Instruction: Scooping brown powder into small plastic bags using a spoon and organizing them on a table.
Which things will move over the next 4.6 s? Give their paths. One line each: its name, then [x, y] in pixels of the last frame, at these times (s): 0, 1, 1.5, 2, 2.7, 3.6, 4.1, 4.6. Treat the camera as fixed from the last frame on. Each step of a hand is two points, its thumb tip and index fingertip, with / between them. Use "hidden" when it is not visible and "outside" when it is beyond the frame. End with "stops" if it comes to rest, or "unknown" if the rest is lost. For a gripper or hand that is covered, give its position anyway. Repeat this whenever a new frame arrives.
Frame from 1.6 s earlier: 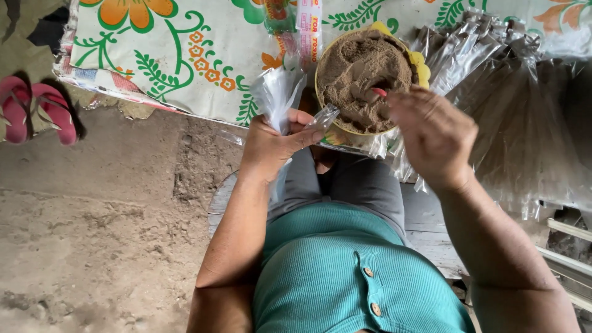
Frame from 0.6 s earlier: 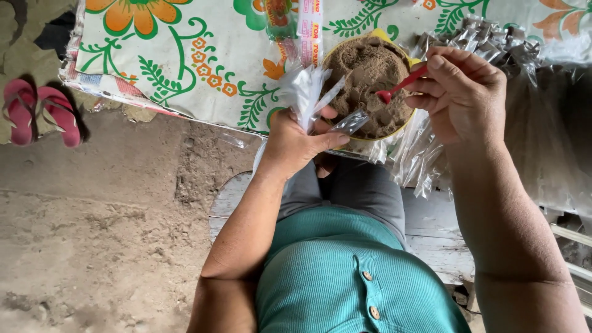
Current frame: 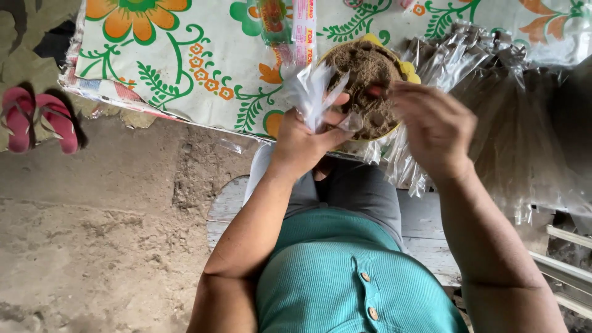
small red plastic spoon: [388, 92] [368, 114] stops
bundle of empty clear plastic bags: [311, 98] [371, 167] [365, 159] [359, 139] [346, 135] [333, 145] [323, 148] [315, 144]
narrow clear plastic bag: [347, 125] [491, 121] hidden hidden hidden hidden hidden hidden
narrow clear plastic bag: hidden hidden hidden hidden [386, 143] [370, 165] [360, 168] [357, 159]
left hand: [354, 130]/[346, 100] [391, 204]/[400, 195] [387, 198]/[392, 171] [368, 150]/[394, 148] [360, 146]/[373, 139] [370, 182]/[360, 167] [365, 176]/[363, 112] [361, 166]/[366, 160]
right hand: [400, 111]/[394, 105] outside unknown

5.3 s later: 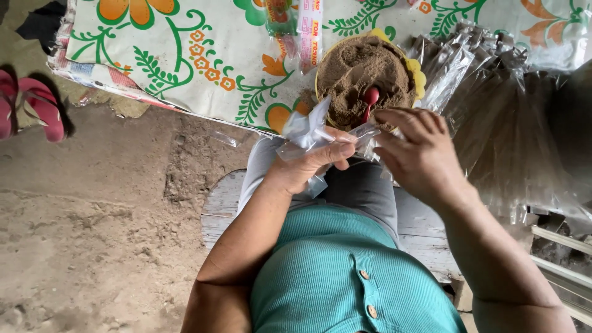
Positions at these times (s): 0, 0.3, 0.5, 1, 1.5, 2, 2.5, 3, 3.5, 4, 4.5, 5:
small red plastic spoon: [368, 108] [368, 108] [399, 93] [396, 97] [410, 95] [404, 124] [377, 121] stops
bundle of empty clear plastic bags: [306, 134] [293, 130] [281, 129] [286, 131] [300, 128] [309, 125] [324, 147] [339, 160] [347, 148] [364, 138] [356, 139] [281, 120]
narrow clear plastic bag: [359, 137] [346, 129] [334, 125] [337, 127] [352, 129] [356, 118] [373, 170] [432, 149] [537, 47] hidden hidden hidden
left hand: [351, 146]/[356, 140] [347, 144]/[337, 135] [335, 139]/[330, 126] [336, 140]/[331, 133] [347, 144]/[341, 130] [354, 140]/[353, 120] [363, 167]/[368, 162] [380, 192]/[394, 182] [373, 159]/[394, 153] [381, 153]/[399, 146] [390, 171]/[385, 156] [299, 112]/[311, 132]
right hand: [375, 144]/[371, 128] [366, 135]/[357, 136] [415, 98]/[412, 95] [413, 85]/[416, 79] [429, 81]/[426, 77] [427, 141]/[435, 139] [391, 180]/[393, 173] [495, 120]/[508, 121] outside/[583, 105] [418, 220]/[424, 170] [383, 182]/[389, 143] [432, 139]/[428, 139]

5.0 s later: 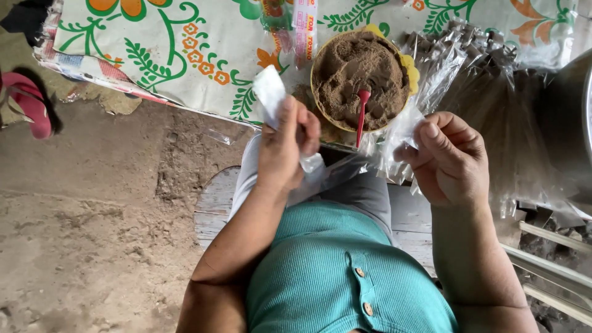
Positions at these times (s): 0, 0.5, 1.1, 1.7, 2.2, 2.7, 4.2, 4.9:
small red plastic spoon: [362, 116] [362, 116] [362, 116] [362, 116] [362, 116] [362, 116] [404, 89] [378, 103]
bundle of empty clear plastic bags: [278, 111] [338, 126] [340, 139] [340, 136] [335, 136] [306, 120] [305, 113] [317, 112]
narrow clear plastic bag: [375, 153] [373, 164] [387, 149] [380, 155] [368, 160] [353, 134] [350, 125] [359, 127]
left hand: [296, 103]/[308, 124] [380, 151]/[374, 140] [396, 182]/[393, 144] [375, 161]/[370, 152] [369, 164]/[355, 159] [342, 147]/[335, 143] [344, 141]/[337, 128] [351, 140]/[350, 110]
right hand: [427, 130]/[423, 131] [388, 163]/[390, 140] [381, 140]/[390, 131] [416, 137]/[417, 120] [406, 134]/[413, 135] [400, 130]/[399, 119] [424, 76]/[421, 67] [375, 147]/[376, 102]

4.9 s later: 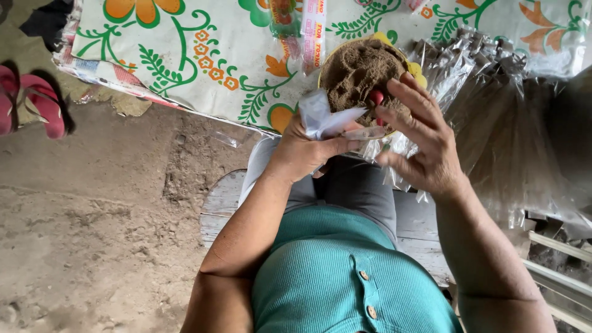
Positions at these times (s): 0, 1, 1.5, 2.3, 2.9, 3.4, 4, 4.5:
bundle of empty clear plastic bags: [323, 118] [361, 158] [351, 143] [341, 130] [384, 158] [379, 162] [368, 143] [310, 126]
narrow clear plastic bag: [364, 133] [493, 110] hidden hidden hidden hidden hidden hidden
narrow clear plastic bag: hidden hidden hidden hidden hidden hidden [390, 150] [356, 161]
left hand: [356, 146]/[355, 116] [391, 193]/[395, 176] [363, 148]/[386, 151] [370, 153]/[377, 128] [409, 182]/[408, 190] [396, 185]/[398, 191] [387, 173]/[395, 157] [338, 140]/[348, 143]
right hand: [380, 155]/[381, 109] outside [424, 171]/[419, 179] [398, 186]/[397, 181] [429, 123]/[429, 118] [411, 152]/[406, 136] [415, 155]/[410, 134] [397, 164]/[391, 157]

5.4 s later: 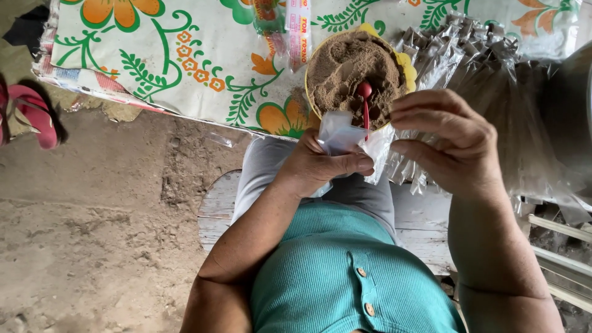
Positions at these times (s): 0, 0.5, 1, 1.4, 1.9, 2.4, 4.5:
small red plastic spoon: [366, 110] [366, 110] [385, 80] [364, 87] [388, 85] [398, 93] [365, 107]
bundle of empty clear plastic bags: [338, 136] [306, 121] [289, 114] [289, 114] [307, 112] [314, 105] [369, 154]
narrow clear plastic bag: [368, 153] [345, 127] [322, 121] [323, 122] [343, 123] [342, 117] hidden
left hand: [367, 163]/[365, 159] [338, 143]/[336, 135] [325, 136]/[319, 133] [325, 137]/[315, 129] [341, 137]/[332, 122] [342, 126]/[337, 112] [390, 181]/[391, 179]
right hand: [390, 144]/[396, 129] [380, 137]/[371, 119] [406, 75]/[408, 68] [381, 77]/[380, 68] [408, 71]/[401, 67] [418, 117]/[413, 113] unknown

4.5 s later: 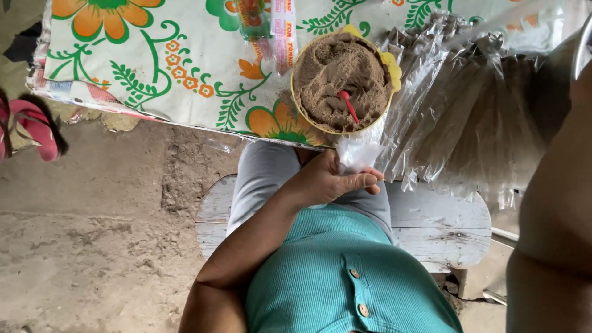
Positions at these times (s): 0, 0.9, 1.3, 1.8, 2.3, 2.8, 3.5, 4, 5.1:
small red plastic spoon: [350, 106] [350, 106] [350, 106] [350, 106] [350, 106] [350, 106] [350, 106] [350, 106] [358, 84]
bundle of empty clear plastic bags: [356, 155] [340, 151] [327, 136] [339, 143] [333, 140] [335, 134] [320, 132] [268, 120] [278, 115]
narrow clear plastic bag: hidden hidden hidden hidden [365, 134] [364, 144] [353, 149] [305, 125] [313, 125]
left hand: [377, 181]/[379, 179] [365, 177]/[370, 170] [348, 154]/[368, 145] [361, 170]/[370, 150] [352, 162]/[360, 148] [358, 160]/[362, 150] [352, 164]/[337, 156] [305, 143]/[293, 131] [313, 140]/[300, 134]

